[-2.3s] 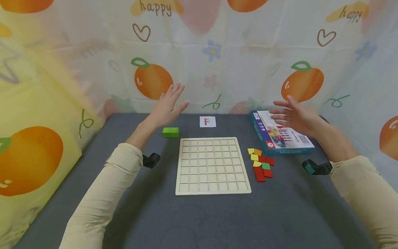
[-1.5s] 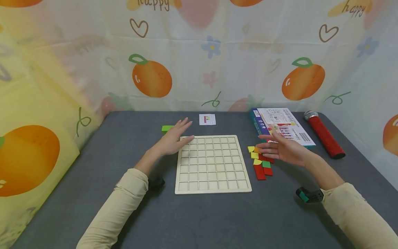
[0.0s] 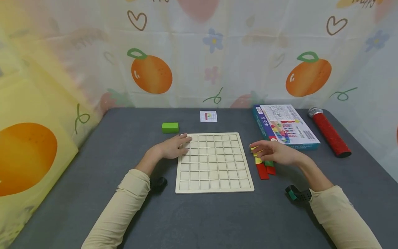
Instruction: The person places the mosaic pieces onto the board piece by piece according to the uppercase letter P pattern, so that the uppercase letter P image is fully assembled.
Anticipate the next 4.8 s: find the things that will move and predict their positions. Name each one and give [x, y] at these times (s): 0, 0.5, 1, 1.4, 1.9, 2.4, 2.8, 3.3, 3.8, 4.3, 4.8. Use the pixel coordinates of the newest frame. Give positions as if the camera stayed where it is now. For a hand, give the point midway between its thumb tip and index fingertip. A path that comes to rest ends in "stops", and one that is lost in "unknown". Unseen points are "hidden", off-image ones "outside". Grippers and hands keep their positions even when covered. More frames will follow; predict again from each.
yellow quarter-circle tile: [258, 161] [258, 161] [258, 160] [257, 159] [256, 153] [255, 148] [256, 144] [254, 138] [244, 140] [234, 139] [227, 140]
right hand: [250, 152] [249, 157] [248, 157] [249, 157] [250, 153] [249, 148] [248, 145] [245, 138] [238, 139] [230, 139] [223, 139]

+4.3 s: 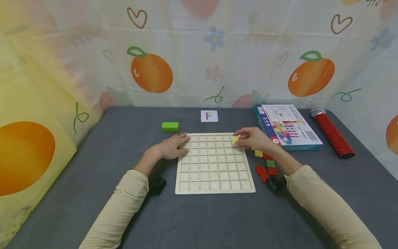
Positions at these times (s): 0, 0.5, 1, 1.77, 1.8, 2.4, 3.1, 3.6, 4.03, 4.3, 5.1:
yellow quarter-circle tile: [235, 140] [227, 140] [224, 140] [221, 143] stops
right hand: [231, 140] [223, 140] [219, 140] [216, 141] [216, 142] [216, 140] [222, 134] [240, 127] [248, 128] [248, 131] [252, 132]

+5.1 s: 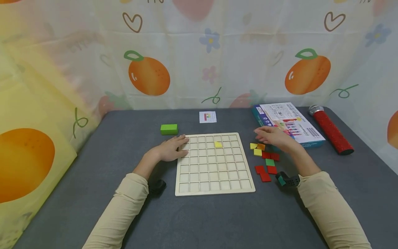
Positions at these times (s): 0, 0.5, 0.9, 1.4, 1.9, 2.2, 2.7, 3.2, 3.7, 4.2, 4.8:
orange square tile: [261, 147] [261, 147] [260, 147] [259, 146] [258, 147] [258, 145] [254, 139] [246, 139] [236, 139] [226, 140] [217, 142]
right hand: [250, 131] [253, 141] [252, 144] [251, 144] [249, 145] [251, 144] [249, 136] [243, 138] [232, 138] [223, 139] [213, 141]

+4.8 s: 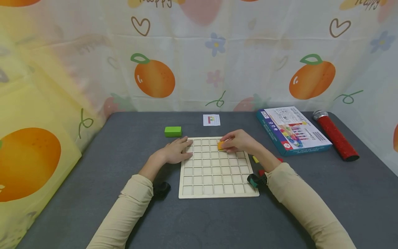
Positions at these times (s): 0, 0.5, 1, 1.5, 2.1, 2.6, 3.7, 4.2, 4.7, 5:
right hand: [217, 143] [212, 144] [211, 144] [211, 142] [233, 131] [245, 133] [263, 144] [267, 146] [271, 146] [275, 145]

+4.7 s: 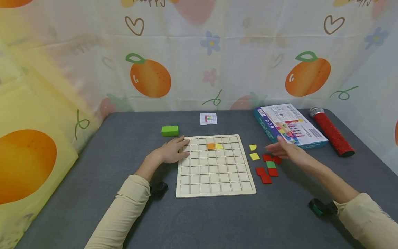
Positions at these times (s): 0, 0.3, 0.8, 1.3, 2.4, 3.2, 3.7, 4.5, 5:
red square tile: [277, 160] [277, 160] [278, 162] [278, 164] [273, 161] [264, 153] [248, 150] [227, 146] [216, 144]
green square tile: [271, 165] [271, 165] [271, 165] [271, 165] [264, 164] [259, 164] stops
right hand: [268, 143] [271, 143] [269, 152] [270, 160] [263, 160] [256, 154] [243, 149] [223, 144] [212, 142]

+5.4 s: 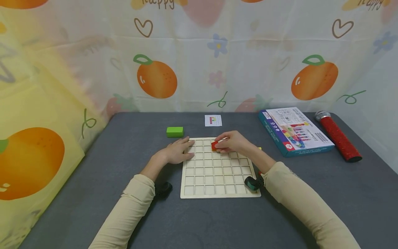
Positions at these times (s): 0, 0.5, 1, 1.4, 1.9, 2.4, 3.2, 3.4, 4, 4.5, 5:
right hand: [211, 144] [207, 145] [204, 146] [204, 145] [204, 145] [204, 144] [219, 137] [227, 136] [248, 139] [256, 148] [259, 153]

